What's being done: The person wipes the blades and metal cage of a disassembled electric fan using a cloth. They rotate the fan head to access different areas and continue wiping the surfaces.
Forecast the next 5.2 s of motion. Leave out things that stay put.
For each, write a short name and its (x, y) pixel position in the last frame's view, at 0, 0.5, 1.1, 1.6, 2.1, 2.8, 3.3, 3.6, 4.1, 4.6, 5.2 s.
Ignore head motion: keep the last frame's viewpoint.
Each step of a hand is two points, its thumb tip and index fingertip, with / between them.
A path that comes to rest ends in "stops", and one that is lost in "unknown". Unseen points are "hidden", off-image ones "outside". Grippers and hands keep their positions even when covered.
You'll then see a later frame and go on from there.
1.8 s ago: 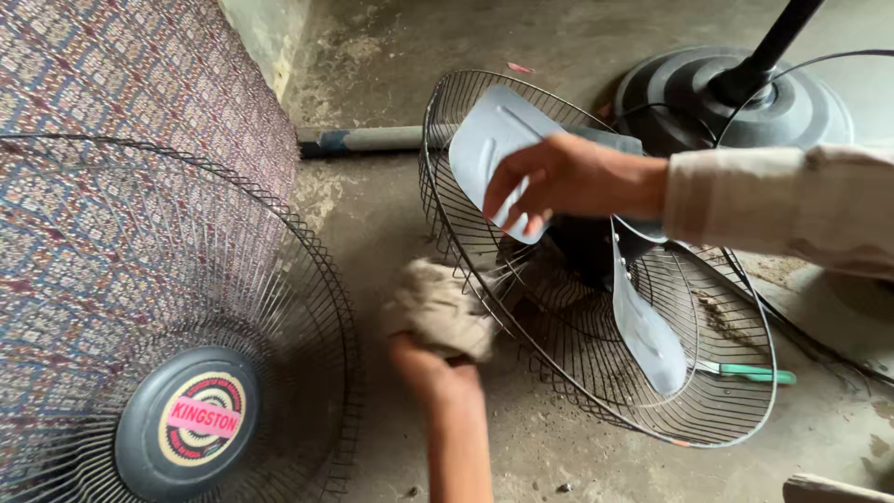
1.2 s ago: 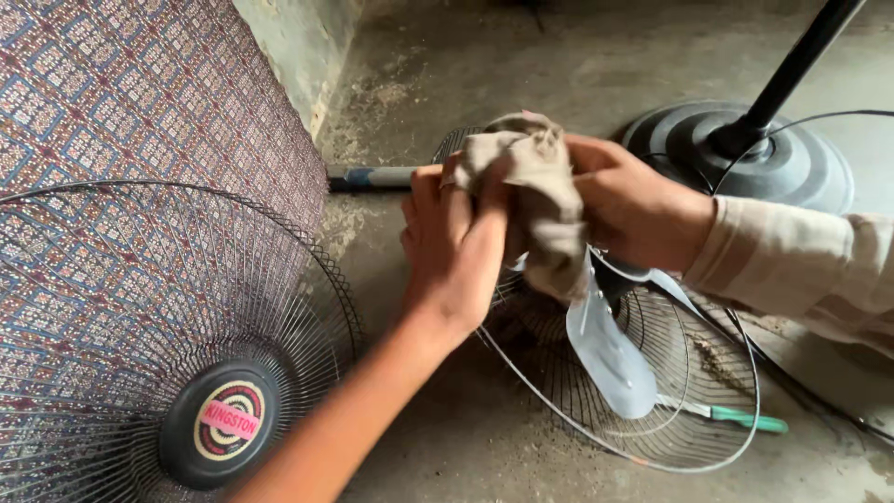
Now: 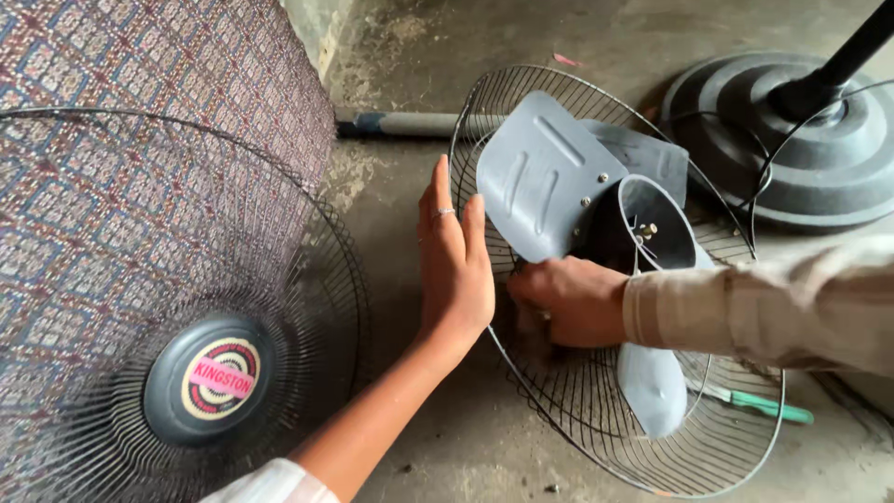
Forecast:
beige cleaning cloth: (538, 333) (539, 350) (575, 351) (561, 291) (582, 316) (595, 397) (602, 367) (555, 290) (571, 329) (582, 291) (581, 318)
fan head with grey blades and wire cage: (619, 268) (622, 273) (622, 263) (618, 252) (624, 257) (626, 278) (627, 266) (617, 245) (614, 245) (593, 229) (607, 240)
left hand: (474, 200)/(439, 161) (451, 161)/(442, 138) (453, 144)/(446, 133) (447, 129)/(445, 125) (445, 131)/(435, 138) (447, 183)/(445, 176) (441, 131)/(447, 160) (495, 225)/(433, 199) (476, 209)/(434, 182) (424, 176)/(398, 164) (453, 187)/(419, 168)
right hand: (543, 328)/(516, 301) (551, 325)/(493, 313) (568, 325)/(528, 312) (568, 269)/(534, 256) (606, 331)/(581, 282) (606, 397)/(557, 365) (611, 360)/(595, 363) (568, 295)/(547, 287) (584, 328)/(557, 301) (563, 253)/(547, 266) (616, 331)/(588, 304)

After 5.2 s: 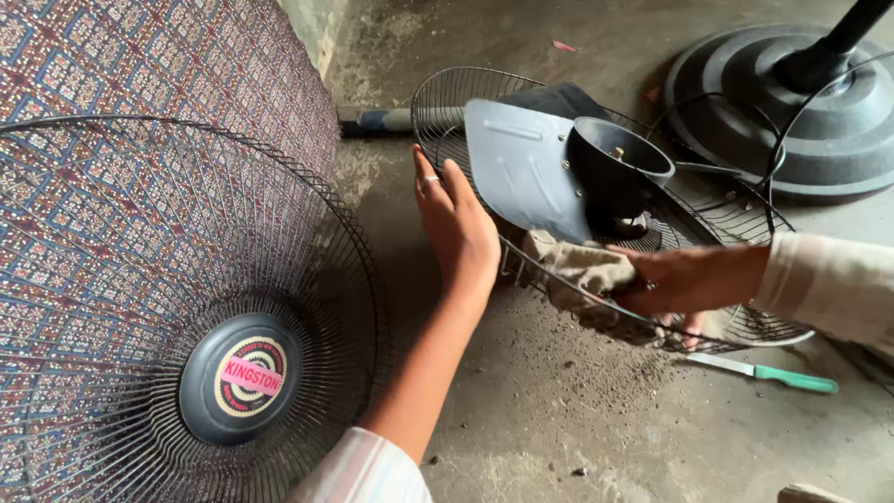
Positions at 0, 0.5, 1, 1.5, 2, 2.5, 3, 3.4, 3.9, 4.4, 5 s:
beige cleaning cloth: (587, 284) (482, 199) (557, 342) (601, 359) (547, 369) (545, 345) (526, 364) (587, 342) (564, 362) (588, 366) (506, 405)
fan head with grey blades and wire cage: (608, 203) (626, 219) (637, 239) (629, 246) (630, 266) (633, 266) (626, 266) (628, 258) (621, 275) (628, 275) (628, 265)
left hand: (447, 158)/(413, 142) (501, 242)/(456, 203) (485, 218)/(430, 188) (466, 220)/(437, 175) (466, 307)/(434, 260) (475, 258)/(449, 213) (465, 297)/(420, 242) (487, 276)/(452, 206) (465, 357)/(423, 301) (506, 181)/(484, 154) (491, 213)/(476, 215)
right hand: (621, 294)/(593, 270) (508, 212)/(485, 179) (592, 366)/(547, 320) (616, 367)/(608, 317) (573, 367)/(566, 339) (569, 335)/(557, 319) (569, 378)/(558, 334) (605, 330)/(593, 302) (594, 376)/(599, 361) (597, 396)/(594, 359) (525, 423)/(498, 386)

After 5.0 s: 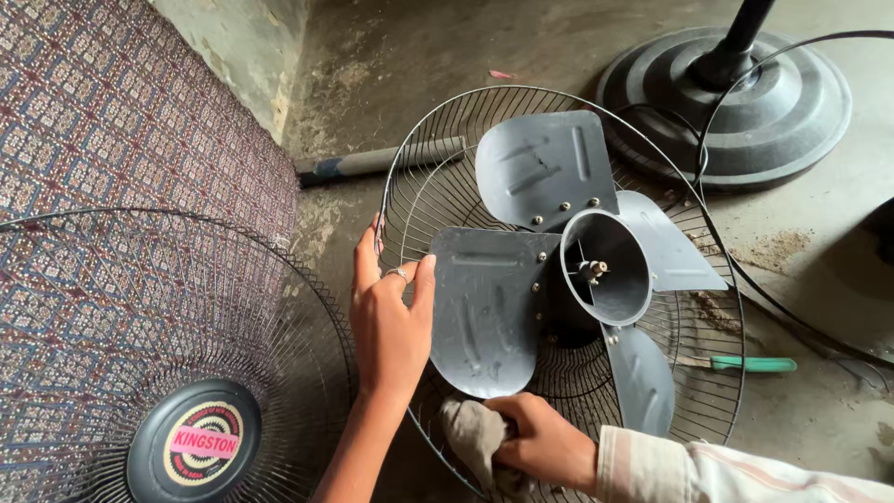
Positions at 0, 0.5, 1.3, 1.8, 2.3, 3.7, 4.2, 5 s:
beige cleaning cloth: (478, 439) (471, 440) (550, 318) (529, 319) (593, 461) (730, 238) (641, 151) (529, 185)
fan head with grey blades and wire cage: (570, 291) (573, 292) (573, 291) (569, 285) (582, 291) (532, 291) (523, 271) (549, 253)
left hand: (428, 261)/(419, 262) (432, 248)/(419, 253) (436, 252)/(424, 257) (435, 243)/(435, 266) (455, 236)/(443, 234) (384, 363)/(315, 329) (382, 386)/(327, 378) (493, 249)/(476, 247)
right hand: (497, 454)/(470, 420) (511, 453)/(495, 392) (571, 297)/(564, 274) (455, 358)/(441, 301) (610, 476)/(581, 450) (725, 246)/(738, 233) (647, 167)/(659, 155) (551, 192)/(544, 173)

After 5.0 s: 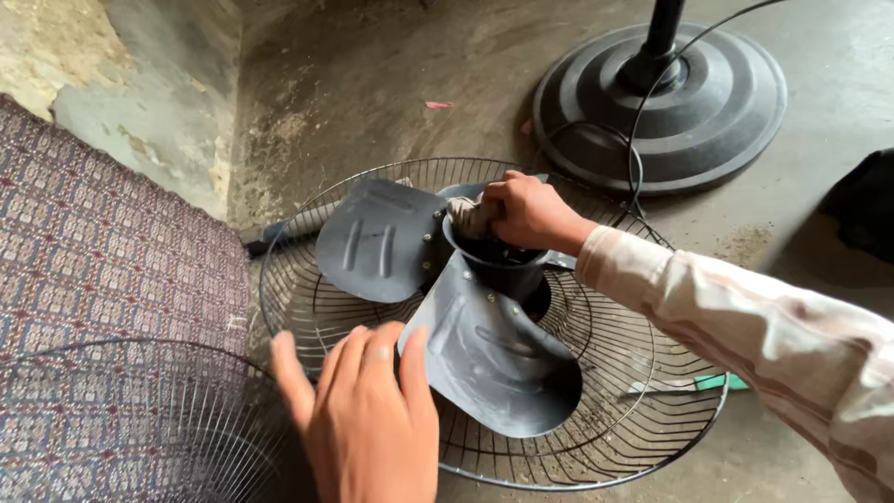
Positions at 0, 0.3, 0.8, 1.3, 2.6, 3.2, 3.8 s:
beige cleaning cloth: (472, 217) (476, 223) (468, 213) (485, 214) (600, 248) (623, 357) (623, 370)
fan head with grey blades and wire cage: (496, 300) (506, 296) (497, 284) (498, 291) (500, 295) (493, 278) (484, 284)
left hand: (413, 334)/(398, 330) (457, 311)/(467, 334) (516, 335)/(494, 356) (471, 331)/(459, 340) (496, 350)/(488, 366) (329, 290)/(267, 269) (324, 345)/(277, 282)
right hand: (496, 221)/(486, 201) (493, 228)/(474, 211) (487, 221)/(469, 208) (550, 223)/(521, 235) (555, 249)/(583, 243) (622, 345)/(596, 340) (618, 370)/(602, 363)

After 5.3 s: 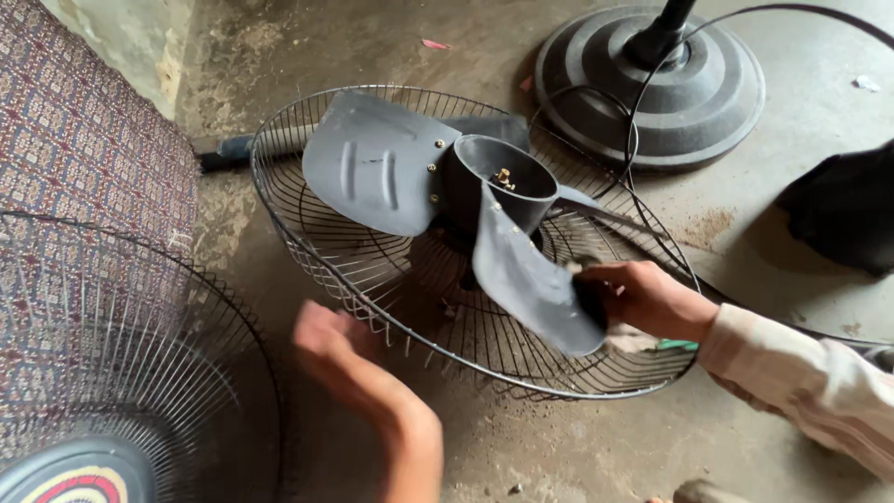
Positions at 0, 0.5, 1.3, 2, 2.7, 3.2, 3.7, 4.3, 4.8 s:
beige cleaning cloth: (608, 307) (612, 362) (618, 298) (636, 285) (631, 308) stops
left hand: (327, 335)/(313, 303) (547, 319)/(564, 297) (529, 311)/(548, 294) (554, 305)/(570, 305) (536, 308)/(556, 298) (564, 328)/(560, 319) (562, 345)/(551, 333) (555, 345)/(547, 340) (559, 339)/(559, 342)
right hand: (595, 306)/(567, 276) (639, 383)/(605, 359) (633, 291)/(613, 253) (635, 303)/(643, 291) (614, 288)/(594, 280) (613, 287)/(580, 279) (614, 288)/(578, 278) (618, 284)/(588, 255) (602, 299)/(571, 276)

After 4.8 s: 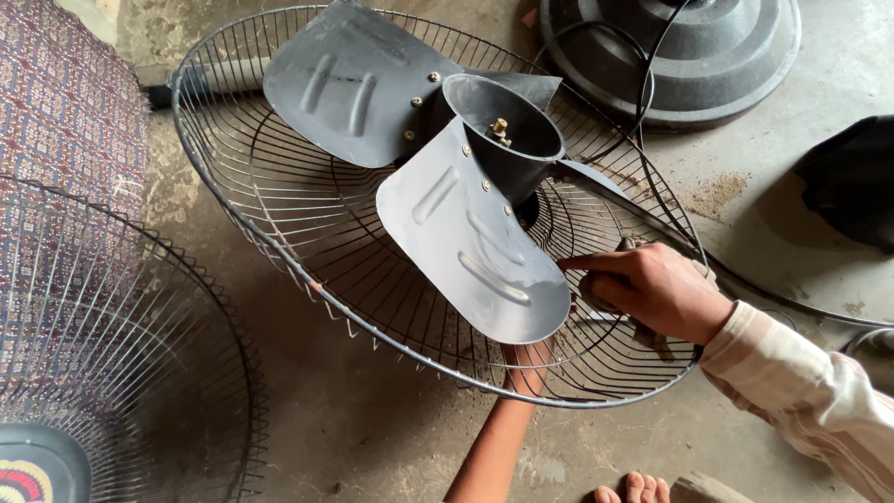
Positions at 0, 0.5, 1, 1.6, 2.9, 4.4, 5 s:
beige cleaning cloth: (615, 293) (614, 286) (610, 283) (610, 286) (578, 241) (616, 281) (547, 200)
left hand: (540, 318)/(540, 320) (528, 320)/(533, 320) (538, 326)/(532, 325) (535, 317)/(546, 321) (443, 310)/(422, 286) (350, 276)/(231, 223) (357, 278)/(239, 228)
right hand: (589, 284)/(557, 257) (611, 263)/(582, 229) (604, 262)/(579, 233) (603, 272)/(570, 253) (582, 277)/(570, 248) (596, 248)/(575, 249) (540, 216)/(537, 199)

